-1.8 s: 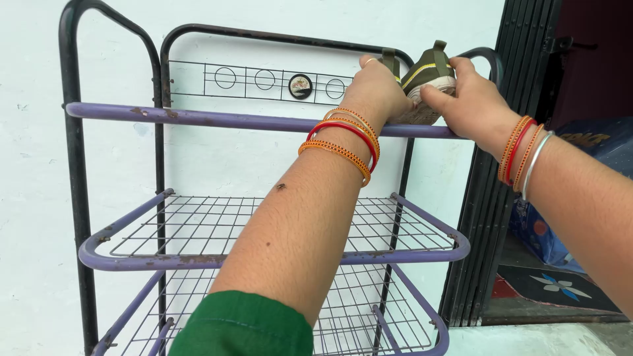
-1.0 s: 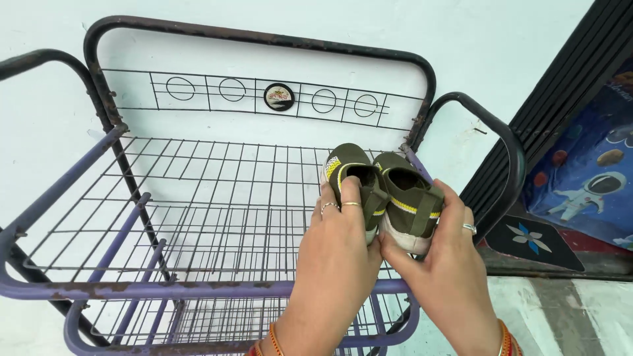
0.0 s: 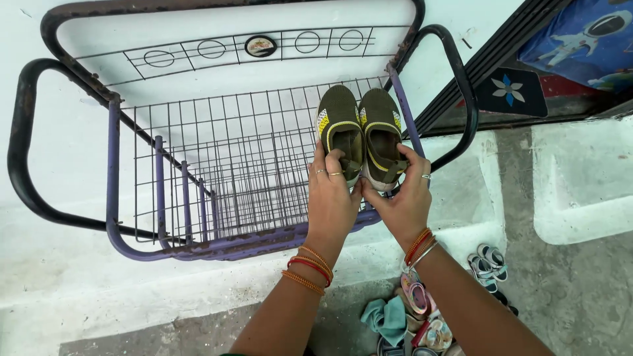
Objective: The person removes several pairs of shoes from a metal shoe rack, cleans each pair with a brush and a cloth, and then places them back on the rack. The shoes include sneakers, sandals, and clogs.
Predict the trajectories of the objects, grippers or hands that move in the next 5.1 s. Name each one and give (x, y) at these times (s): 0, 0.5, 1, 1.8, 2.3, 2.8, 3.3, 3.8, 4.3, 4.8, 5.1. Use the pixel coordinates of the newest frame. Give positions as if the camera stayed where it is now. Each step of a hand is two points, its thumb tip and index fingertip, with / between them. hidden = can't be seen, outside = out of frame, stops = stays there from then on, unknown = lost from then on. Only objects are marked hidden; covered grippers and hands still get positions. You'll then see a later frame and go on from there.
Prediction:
olive green sneaker: (339, 129) (343, 119) (358, 118) (166, 161) (133, 162) (135, 146) (139, 138) (147, 138) (157, 131) (157, 131) hidden
olive green sneaker: (381, 134) (387, 124) (408, 122) (228, 151) (184, 150) (183, 142) (186, 134) (195, 132) (206, 124) (206, 124) hidden
left hand: (359, 180)/(338, 152) (363, 171)/(338, 132) (378, 166)/(356, 128) (214, 202)/(163, 188) (180, 206)/(127, 188) (169, 192)/(125, 168) (174, 187)/(122, 155) (171, 186)/(130, 163) (268, 215)/(248, 183) (398, 235)/(386, 192) (453, 277)/(438, 226)
right hand: (363, 183)/(402, 148) (367, 172)/(399, 137) (384, 167)/(419, 136) (214, 203)/(239, 165) (179, 204)/(201, 168) (177, 197)/(198, 161) (184, 192)/(196, 143) (195, 190)/(214, 140) (270, 203)/(275, 162) (388, 203)/(390, 180) (447, 238)/(448, 215)

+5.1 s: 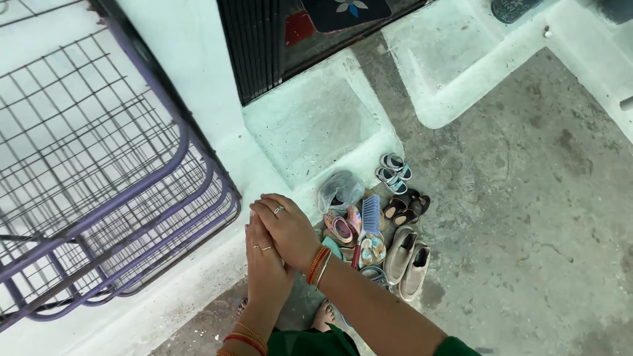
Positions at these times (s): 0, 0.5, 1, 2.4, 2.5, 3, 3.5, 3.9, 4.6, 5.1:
pink patterned clog: (338, 227) (338, 227) (338, 227) (322, 218) (323, 215) (332, 222) stops
small grey and teal sandal: (396, 165) (396, 165) (396, 165) (396, 165) (396, 165) (396, 165) (370, 166) (361, 171) (317, 229) (295, 233)
small grey and teal sandal: (391, 180) (391, 180) (391, 180) (391, 180) (391, 180) (384, 174) (387, 174) (378, 175) (334, 206) (308, 230)
left hand: (296, 249)/(257, 215) (326, 235)/(316, 208) (325, 219)/(323, 198) (322, 216)/(319, 208) (323, 215)/(318, 207) (320, 209)/(322, 202) (323, 209)/(322, 202) (324, 207)/(323, 200) (310, 210)/(314, 204) (286, 222)/(284, 218)
right hand: (262, 225)/(253, 204) (317, 214)/(316, 203) (323, 205)/(325, 196) (323, 217)/(325, 208) (336, 206)/(334, 200) (391, 172)/(399, 169) (387, 168)/(400, 160) (377, 169)/(386, 168) (332, 214)/(338, 207) (304, 254)/(297, 243)

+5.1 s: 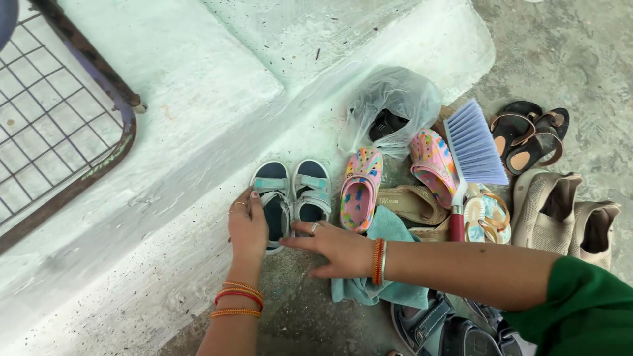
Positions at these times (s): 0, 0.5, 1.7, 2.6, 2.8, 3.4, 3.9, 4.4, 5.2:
small grey and teal sandal: (272, 198) (278, 172) (284, 169) stops
small grey and teal sandal: (312, 196) (312, 196) (312, 163) (328, 159) (327, 142) (344, 140) (320, 134) (330, 126) (300, 104)
blue-bristled hand brush: (472, 153) (455, 152) (368, 129) (365, 115) (438, 49) (420, 66) (409, 98) (386, 88) (368, 130)
left hand: (253, 194)/(248, 189) (271, 167)/(265, 159) (273, 162)/(306, 157) (324, 146)/(324, 136) (320, 144)/(321, 127) (329, 130)/(337, 132) (308, 123)/(316, 121) (271, 124)/(322, 106) (279, 118)/(298, 112)
right hand: (310, 271)/(287, 241) (432, 195)/(447, 173) (408, 180)/(395, 154) (431, 170)/(421, 138) (467, 142)/(464, 109) (454, 144)/(450, 118) (452, 153)/(445, 127) (436, 164)/(428, 142) (423, 198)/(416, 176)

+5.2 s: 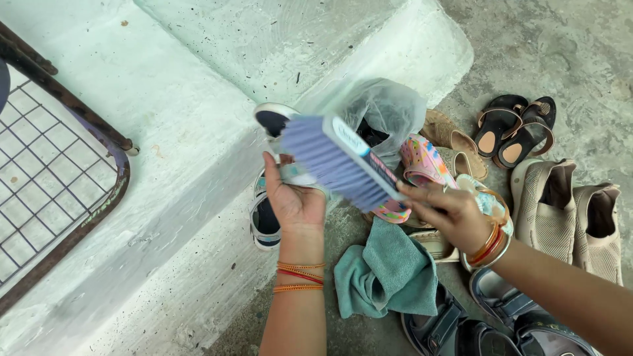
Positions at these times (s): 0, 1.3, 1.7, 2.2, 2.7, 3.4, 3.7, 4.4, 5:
small grey and teal sandal: (264, 216) (264, 216) (264, 216) (264, 216) (264, 216) (264, 216) (282, 200) (297, 176) (307, 164)
small grey and teal sandal: (284, 138) (295, 166) (309, 186) (322, 187) (332, 163) (327, 212) (324, 232) stops
blue-bristled hand brush: (341, 160) (369, 139) (371, 147) (379, 123) (314, 209) (369, 148) (366, 154) (368, 139) (316, 192)
left hand: (267, 153)/(285, 145) (331, 183)/(327, 170) (344, 193)/(342, 169) (339, 206)/(340, 179) (341, 203)/(335, 175) (353, 229)/(342, 230) (286, 246)/(275, 235) (274, 193)/(270, 184) (271, 192)/(270, 183)
right hand: (415, 211)/(404, 191) (439, 182)/(428, 159) (450, 183)/(437, 163) (447, 176)/(436, 153) (412, 245)/(395, 221) (420, 188)/(413, 168) (414, 189)/(407, 169) (416, 191)/(405, 173) (408, 221)/(396, 196)

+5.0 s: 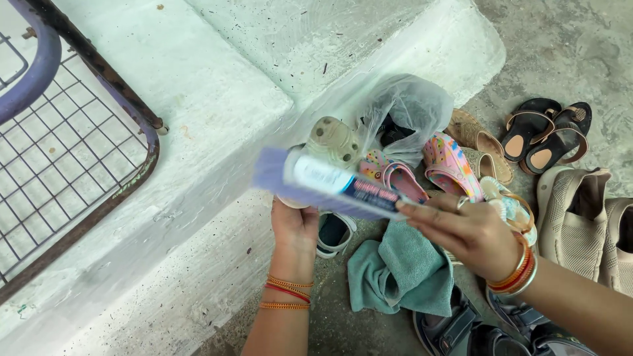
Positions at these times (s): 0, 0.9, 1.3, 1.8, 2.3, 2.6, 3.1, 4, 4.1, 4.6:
small grey and teal sandal: (324, 156) (300, 190) (298, 202) (297, 196) (338, 171) (328, 175) (316, 172) (331, 182) (320, 181) (336, 189)
blue-bristled hand brush: (331, 184) (371, 146) (321, 175) (373, 148) (403, 151) stops
teal cloth: (401, 274) (401, 274) (401, 274) (401, 274) (401, 274) (401, 274) (401, 274) (401, 274) (397, 282) (393, 194)
left hand: (287, 184)/(286, 176) (315, 205)/(305, 209) (290, 195)/(297, 187) (290, 199)/(302, 188) (314, 183)/(336, 169) (314, 186)/(338, 173) (347, 190)/(323, 168) (312, 183)/(340, 182) (302, 187)/(328, 184) (321, 193)/(337, 182)
right hand: (423, 218)/(412, 193) (424, 188)/(416, 171) (386, 204)/(373, 185) (418, 185)/(410, 169) (378, 223)/(370, 183) (380, 217)/(364, 205) (390, 205)/(371, 196) (364, 209)/(370, 203) (374, 265)/(383, 250) (399, 156)/(389, 126)

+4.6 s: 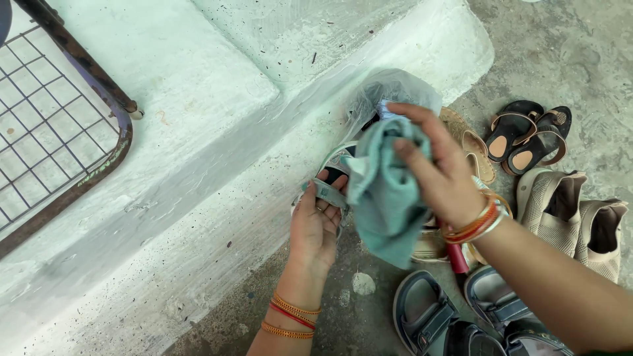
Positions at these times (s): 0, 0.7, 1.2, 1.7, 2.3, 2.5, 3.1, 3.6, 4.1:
small grey and teal sandal: (333, 178) (324, 156) (322, 187) (317, 171) (324, 166) (311, 165) (315, 176) (314, 174) (278, 191)
teal cloth: (388, 188) (383, 179) (364, 181) (348, 180) (359, 159) (375, 164) (362, 169) (349, 155) (391, 158)
left hand: (312, 184)/(328, 173) (281, 178)/(303, 158) (314, 188)/(321, 174) (304, 183)/(321, 168) (315, 180)/(323, 165) (292, 184)/(301, 170) (301, 187)/(311, 173) (299, 187)/(312, 175) (261, 198)/(270, 192)
right hand: (394, 150)/(386, 118) (386, 171)/(377, 156) (368, 178)/(356, 166) (326, 178)/(319, 166) (345, 197)/(340, 180) (381, 141)/(381, 130) (366, 157)/(367, 144) (346, 173)/(345, 155) (413, 124)/(413, 116)

